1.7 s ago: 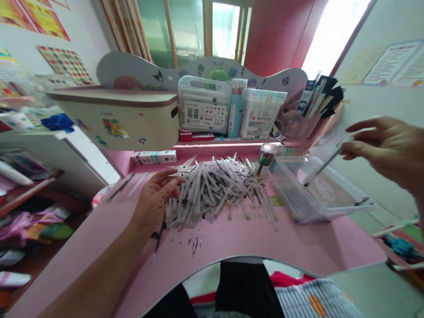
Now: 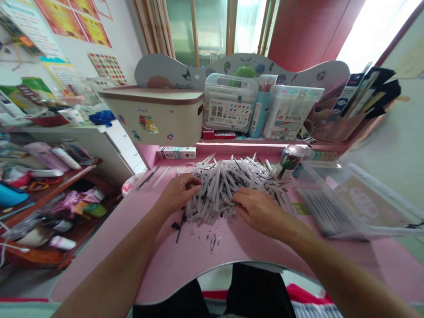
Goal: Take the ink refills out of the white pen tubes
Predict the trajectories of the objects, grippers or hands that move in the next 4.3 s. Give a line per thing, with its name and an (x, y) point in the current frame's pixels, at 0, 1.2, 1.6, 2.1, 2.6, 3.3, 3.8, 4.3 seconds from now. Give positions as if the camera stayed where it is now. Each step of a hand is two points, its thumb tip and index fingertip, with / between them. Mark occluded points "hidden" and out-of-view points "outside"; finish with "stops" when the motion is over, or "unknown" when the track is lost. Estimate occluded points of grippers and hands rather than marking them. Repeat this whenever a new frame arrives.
white pen tube: hidden (192, 162) (188, 167) (184, 167) (185, 173) (185, 173) (179, 172) (191, 177)
black ink refill: hidden hidden hidden hidden (223, 186) (217, 176) (209, 179) hidden
left hand: (203, 188)/(203, 187) (198, 177)/(198, 168) (201, 181)/(198, 175) (199, 177)/(197, 175) (194, 174)/(194, 174) (193, 173)/(193, 175) (187, 169)/(185, 172) (197, 175)/(197, 177)
right hand: (237, 206)/(235, 208) (224, 210)/(222, 209) (210, 213)/(213, 212) (206, 211)/(209, 214) (244, 182)/(243, 182) (240, 176)/(239, 176) (228, 183)/(228, 187) (216, 200)/(218, 198)

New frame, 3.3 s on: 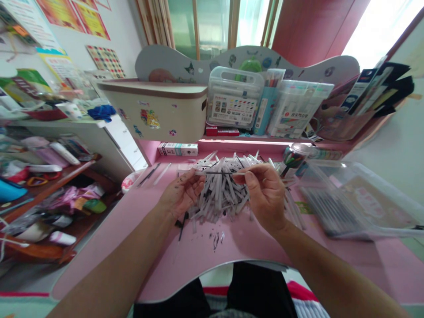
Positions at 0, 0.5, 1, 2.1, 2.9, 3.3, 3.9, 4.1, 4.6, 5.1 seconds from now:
white pen tube: (188, 170) (181, 168) (194, 174) (192, 172) (204, 180) (202, 181) (202, 180) (201, 180) (202, 180) (188, 171)
black ink refill: (222, 173) (213, 177) hidden hidden hidden hidden hidden hidden hidden hidden
left hand: (196, 171)/(196, 172) (190, 166)/(188, 169) (200, 173)/(201, 174) (198, 171)/(199, 171) (212, 182)/(210, 177) (215, 184)/(213, 179) (215, 184)/(213, 179) (214, 184)/(213, 179) (215, 186)/(214, 180) (201, 173)/(200, 172)
right hand: (247, 173)/(246, 174) (233, 181)/(233, 185) (220, 198)/(222, 196) (224, 207)/(220, 208) (226, 188)/(229, 184) (227, 185)/(228, 189) (228, 184)/(227, 190) (229, 185)/(228, 189) (229, 186)/(227, 189) (222, 197)/(217, 192)

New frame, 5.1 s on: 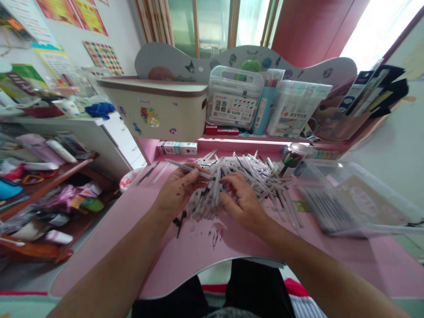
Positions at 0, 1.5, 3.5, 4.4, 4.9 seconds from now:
white pen tube: (188, 169) (197, 167) hidden hidden hidden
left hand: (200, 171)/(200, 170) (199, 167)/(207, 170) (196, 170)/(199, 159) (187, 163)/(189, 157) (187, 165)/(186, 163)
right hand: (221, 195)/(217, 190) (231, 182)/(232, 179) unknown

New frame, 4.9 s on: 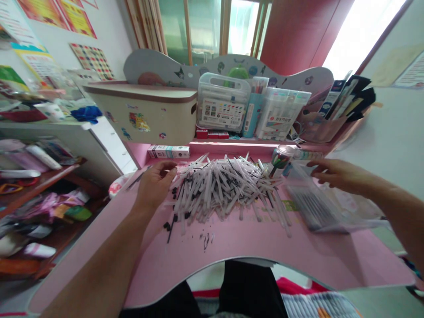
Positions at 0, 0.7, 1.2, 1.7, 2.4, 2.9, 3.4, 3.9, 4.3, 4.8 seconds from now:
white pen tube: hidden hidden hidden hidden (187, 192) (186, 191) (191, 187) (189, 178) (190, 176) (187, 176)
black ink refill: hidden hidden hidden hidden hidden hidden (209, 186) (216, 181) (218, 182) (212, 179)
left hand: (177, 169)/(177, 167) (177, 192)/(176, 194) (183, 203)/(182, 192) (183, 199)/(182, 190) (184, 199)/(190, 187) (189, 193)/(191, 189) (192, 184)/(196, 183) (193, 178)/(192, 176) (191, 177)/(193, 176) (189, 176)/(190, 175)
right hand: (313, 171)/(304, 169) (222, 203)/(215, 205) (223, 207)/(215, 205) (225, 206)/(216, 205) (222, 211)/(213, 206) (216, 204)/(208, 201) (219, 187)/(220, 193) (231, 184)/(228, 182) (233, 184)/(229, 183) (223, 181)/(225, 182)

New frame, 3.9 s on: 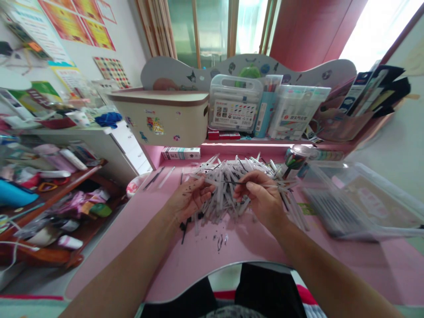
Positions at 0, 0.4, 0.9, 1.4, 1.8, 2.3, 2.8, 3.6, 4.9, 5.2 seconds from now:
white pen tube: (202, 178) (203, 177) (200, 177) (192, 178) (183, 170) (180, 167) (167, 165) (202, 176) (200, 177) (190, 168)
left hand: (206, 179)/(205, 177) (204, 178)/(206, 177) (202, 177)/(203, 176) (196, 175)/(201, 174) (181, 171)/(187, 166) (173, 166)/(180, 164) (163, 163)/(169, 160) (202, 174)/(202, 173) (202, 177)/(203, 174) (184, 166)/(186, 165)
right hand: (245, 185)/(243, 184) (247, 185)/(243, 184) (237, 183)/(238, 183) (229, 193)/(230, 181) (215, 212)/(210, 214) (182, 223)/(185, 224) (173, 223)/(176, 225) (229, 180)/(227, 177) (225, 181)/(224, 193) (215, 191)/(218, 170)

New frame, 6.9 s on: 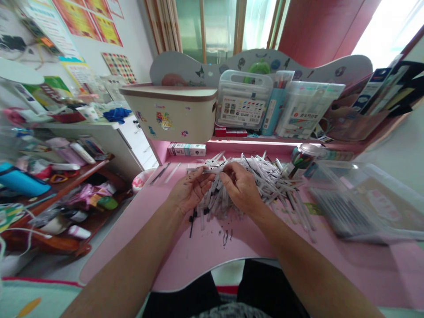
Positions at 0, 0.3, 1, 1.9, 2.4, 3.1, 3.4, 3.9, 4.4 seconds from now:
white pen tube: (205, 170) (204, 170) (200, 166) (201, 171) (202, 171) (175, 160) (173, 165) (181, 166) (194, 171)
left hand: (202, 170)/(206, 169) (204, 169)/(207, 168) (195, 168)/(200, 164) (201, 172)/(206, 170) (202, 174)/(207, 173) (172, 158)/(176, 157) (172, 158)/(172, 163) (182, 161)/(182, 167) (198, 165)/(200, 168)
right hand: (222, 174)/(223, 178) (223, 173)/(227, 181) (196, 205)/(208, 176) (193, 210)/(189, 199) (198, 209)/(191, 202) (234, 165)/(232, 172) (234, 170)/(231, 170) (221, 185)/(216, 191) (221, 182)/(215, 180)

